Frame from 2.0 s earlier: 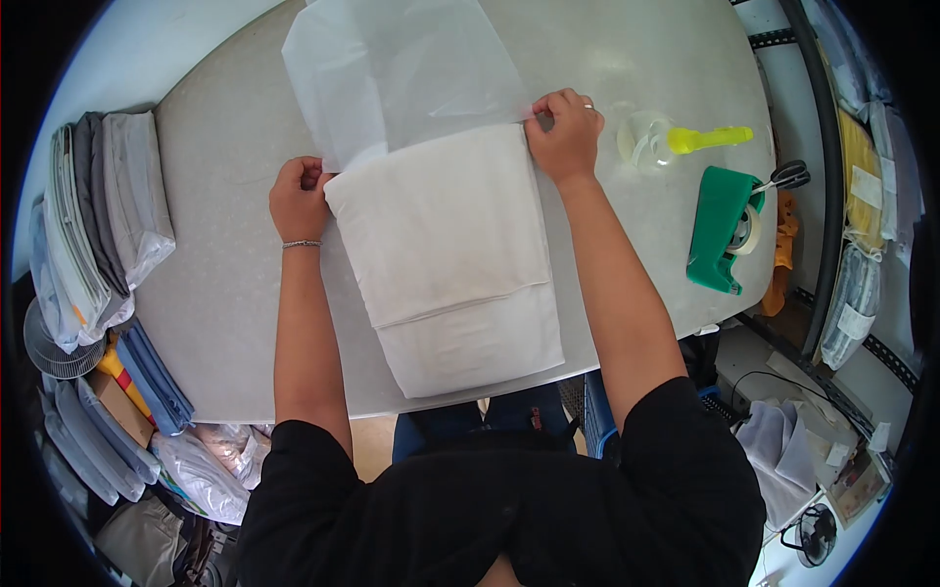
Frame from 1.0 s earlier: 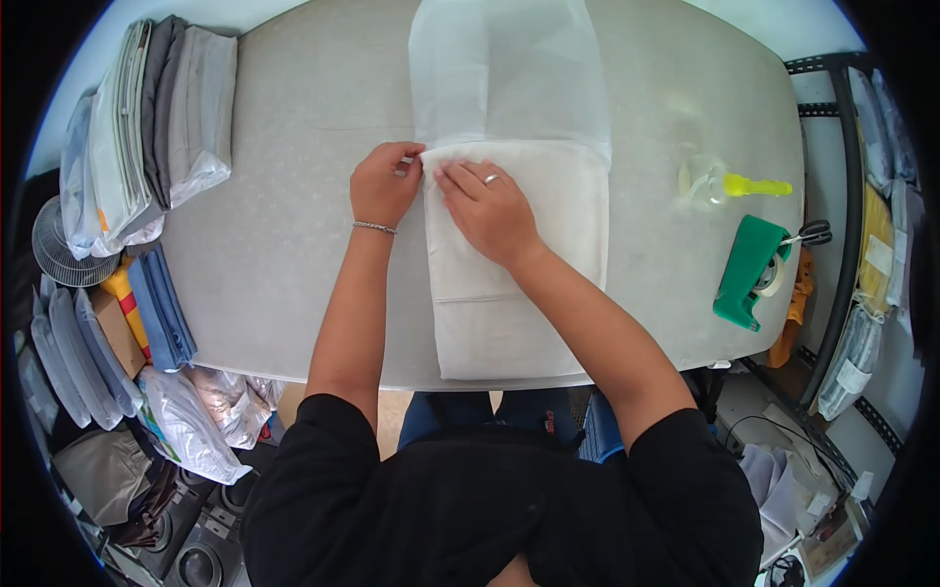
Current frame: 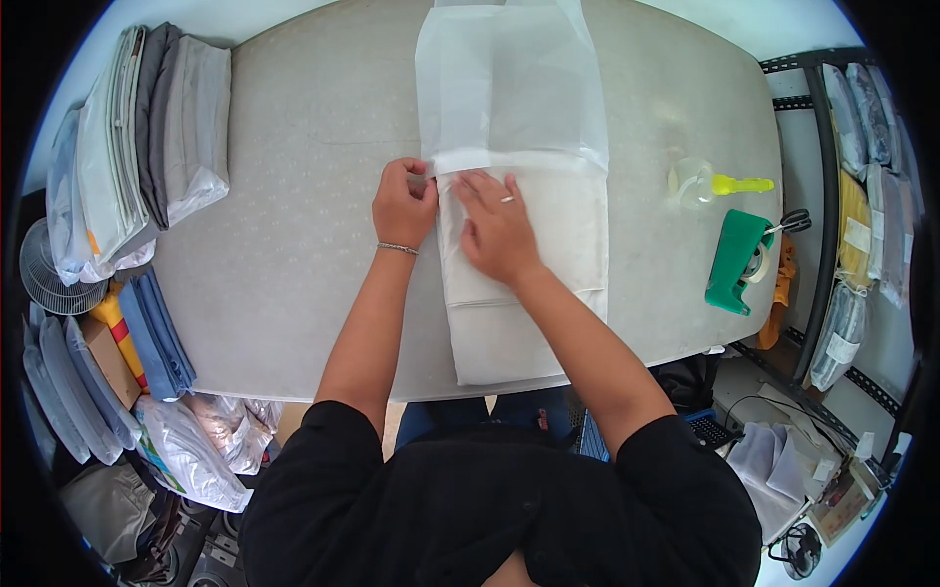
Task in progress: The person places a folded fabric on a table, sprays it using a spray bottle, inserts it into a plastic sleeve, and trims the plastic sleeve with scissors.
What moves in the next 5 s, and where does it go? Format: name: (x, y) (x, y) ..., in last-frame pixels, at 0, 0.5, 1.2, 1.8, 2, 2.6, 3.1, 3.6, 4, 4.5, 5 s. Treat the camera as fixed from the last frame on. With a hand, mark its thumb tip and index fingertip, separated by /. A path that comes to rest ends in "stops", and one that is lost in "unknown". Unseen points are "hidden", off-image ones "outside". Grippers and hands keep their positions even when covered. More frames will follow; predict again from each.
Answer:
translucent plastic sleeve: (513, 81) (512, 87) (509, 95) (513, 111) (516, 109) (512, 110) (515, 121) (508, 159) (507, 201) (510, 202) (514, 187)
folded cream fabric: (526, 267) (529, 273) (529, 273) (525, 278) (524, 288) (524, 288) (524, 288) (524, 288) (524, 288) (524, 288) (525, 255)
left hand: (430, 174)/(424, 163) (427, 172)/(420, 173) (427, 191)/(425, 184) (436, 206)/(436, 198) (433, 201)/(429, 192) (429, 197)/(428, 191) (427, 233)/(424, 230) (441, 324)/(437, 324) (447, 387)/(441, 387) (452, 368)/(451, 340) (443, 328)/(436, 302)
right hand: (480, 213)/(472, 174) (604, 182)/(611, 174) (576, 205)/(572, 192) (456, 248)/(462, 203) (532, 231)/(541, 203) (606, 194)/(610, 190) (609, 218)/(615, 218) (604, 300)/(609, 298) (600, 358)/(604, 356) (590, 336)/(593, 319) (612, 292)/(613, 284)

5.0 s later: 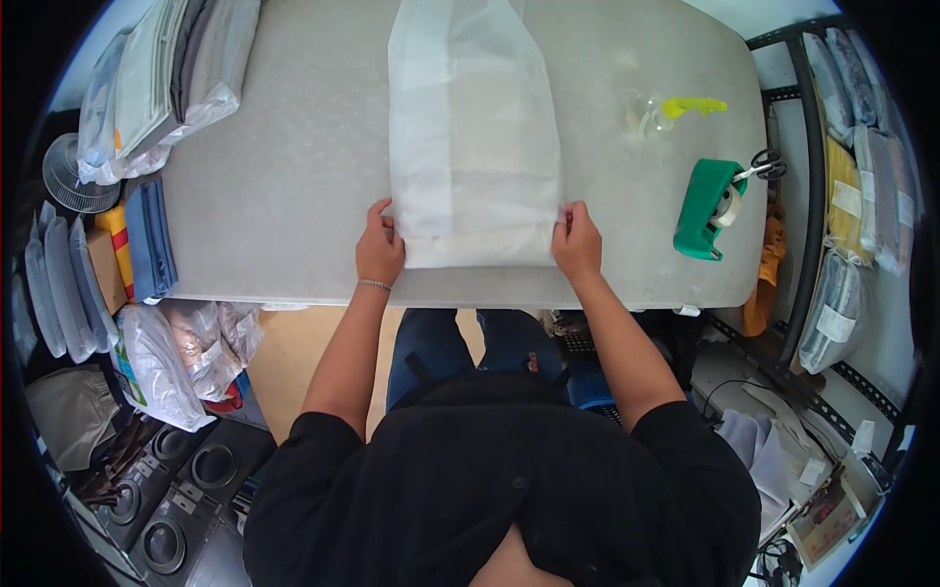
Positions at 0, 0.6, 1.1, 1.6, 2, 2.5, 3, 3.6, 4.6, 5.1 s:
translucent plastic sleeve: (473, 110) (478, 140) (473, 111) (478, 126) (484, 138) (484, 143) (484, 129) (467, 112) (410, 112) (412, 120)
folded cream fabric: (477, 169) (481, 196) (480, 177) (485, 185) (485, 185) (482, 191) (480, 182) (470, 158) (418, 149) (419, 153)
left hand: (394, 229)/(390, 203) (403, 255)/(409, 254) (487, 234)/(490, 192) (486, 287)/(503, 266) (408, 274)/(407, 259) (404, 258)/(400, 259) (403, 254)/(406, 251) (406, 268)/(404, 267) (396, 273)/(389, 263) (458, 281)/(460, 274)
right hand: (564, 213)/(566, 206) (560, 247)/(566, 243) (545, 206)/(543, 175) (533, 97)/(553, 73) (524, 314)/(525, 309) (490, 280)/(489, 273) (483, 258)/(481, 243) (475, 235)/(476, 218) (430, 226)/(432, 214) (514, 240)/(534, 236)

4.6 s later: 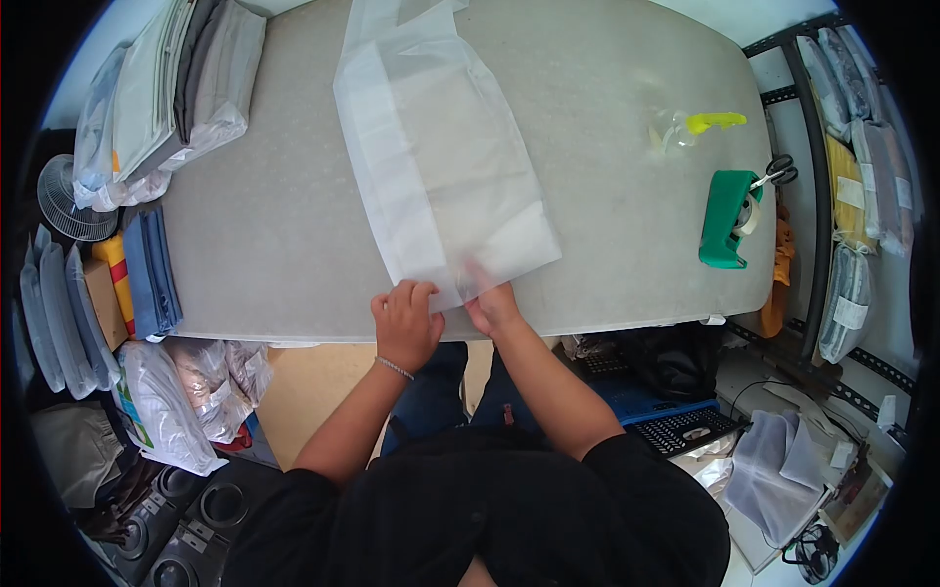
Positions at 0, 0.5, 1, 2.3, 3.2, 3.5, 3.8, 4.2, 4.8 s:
translucent plastic sleeve: (436, 135) (436, 143) (459, 154) (497, 167) (506, 175) (507, 166) (513, 163) stops
folded cream fabric: (448, 173) (450, 177) (470, 207) (500, 213) (508, 221) (505, 220) (505, 220) (508, 218) (505, 208)
left hand: (435, 306)/(429, 295) (497, 311)/(498, 303) (490, 308)/(493, 311) (489, 342)/(476, 335) (499, 330)/(490, 324) (453, 352)/(443, 350) (426, 336)/(432, 342) (427, 328)/(434, 340) (411, 324)/(404, 314)
right hand: (467, 254)/(465, 242) (554, 265)/(572, 259) (557, 323)/(559, 323) (573, 12)/(591, 14) (618, 145)/(620, 146) (533, 370)/(532, 367) (491, 333)/(487, 327) (507, 323)/(513, 322) (495, 291)/(496, 281)

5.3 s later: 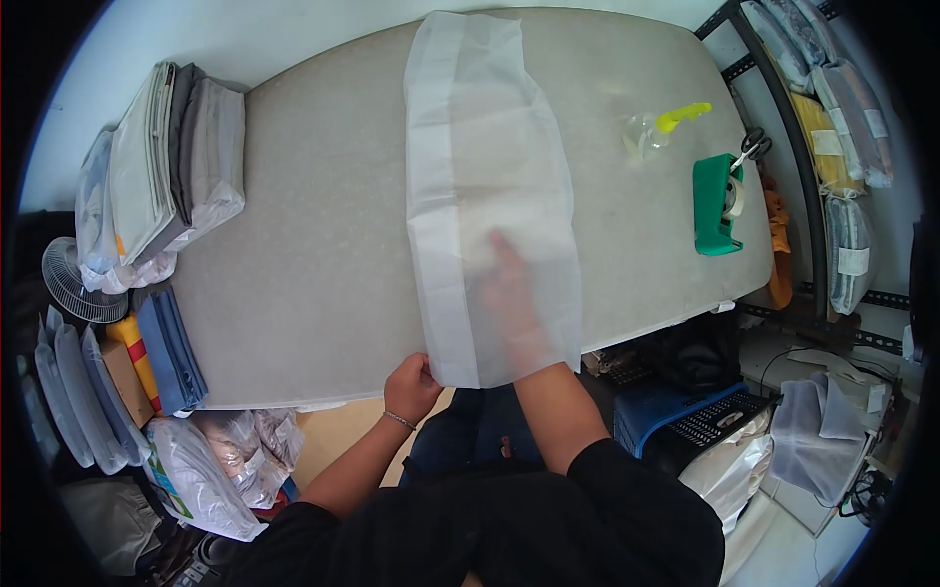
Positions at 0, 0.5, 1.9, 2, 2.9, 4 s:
folded cream fabric: (492, 188) (496, 214) (481, 215) (480, 214) (488, 201) (495, 194)
left hand: (444, 371)/(431, 364) (492, 401)/(503, 369) (538, 53)/(539, 61) (531, 52)/(529, 58) (507, 77)/(511, 71) (552, 412)/(568, 382)
right hand: (485, 270)/(490, 235) (502, 306)/(499, 275) (481, 309)/(466, 320) (480, 310)/(463, 320) (496, 291)/(477, 317) (494, 327)/(518, 297)

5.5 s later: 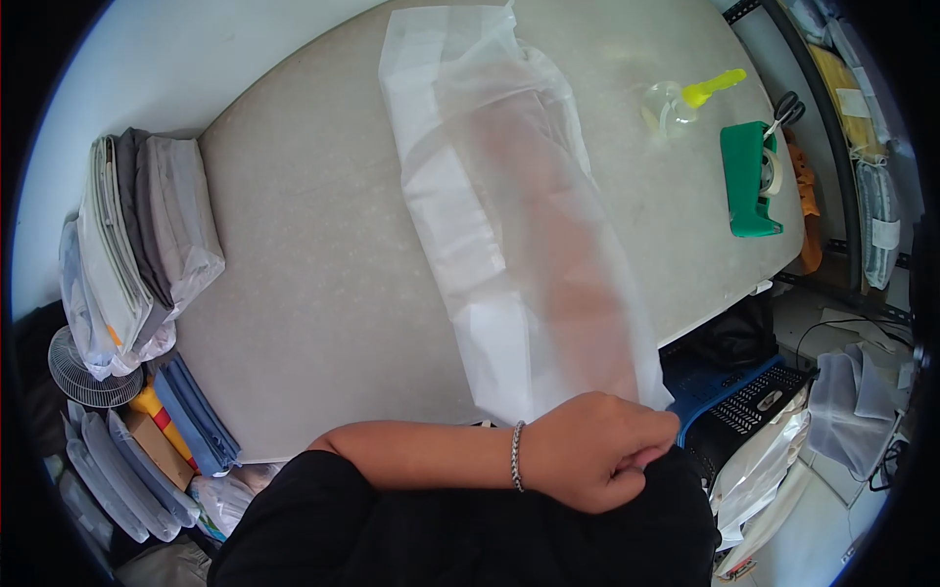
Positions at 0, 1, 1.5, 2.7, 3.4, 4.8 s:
translucent plastic sleeve: (507, 205) (526, 197) (534, 189) (531, 191) (524, 184) (497, 190)
left hand: (633, 465)/(633, 456) (560, 100)/(567, 101) (577, 116)/(571, 119) (610, 142)/(607, 142) (536, 361)/(534, 362) (514, 382)/(507, 379)

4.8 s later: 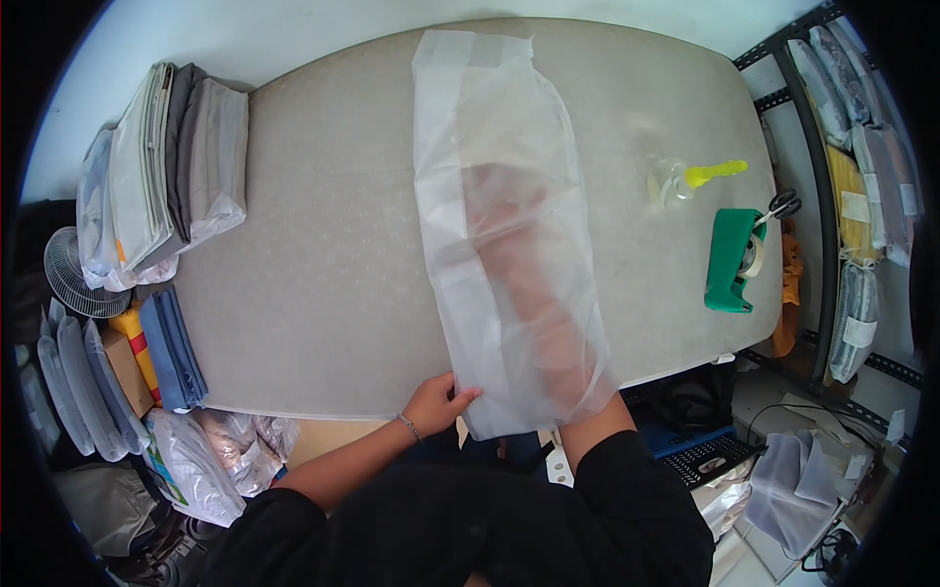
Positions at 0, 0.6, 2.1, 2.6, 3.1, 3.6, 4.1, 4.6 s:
translucent plastic sleeve: (504, 220) (483, 229) (443, 263) (430, 273) (430, 281) (430, 283) (431, 284) (430, 291)
folded cream fabric: (502, 154) (492, 185) (475, 236) (463, 253) (468, 251) (465, 254) (466, 258) (462, 264)
left hand: (477, 387)/(471, 384) (405, 381)/(394, 370) (346, 414)/(359, 423) (312, 405)/(308, 414) (461, 322)/(426, 278) (477, 357)/(455, 311) (461, 356)/(453, 359) (446, 362)/(440, 365)
right hand: (484, 230)/(487, 194) (488, 389)/(489, 365) (573, 187)/(577, 174) (578, 223)/(582, 216) (517, 272)/(505, 219) (515, 263)/(499, 215) (533, 291)/(520, 288) (530, 300)/(527, 301)

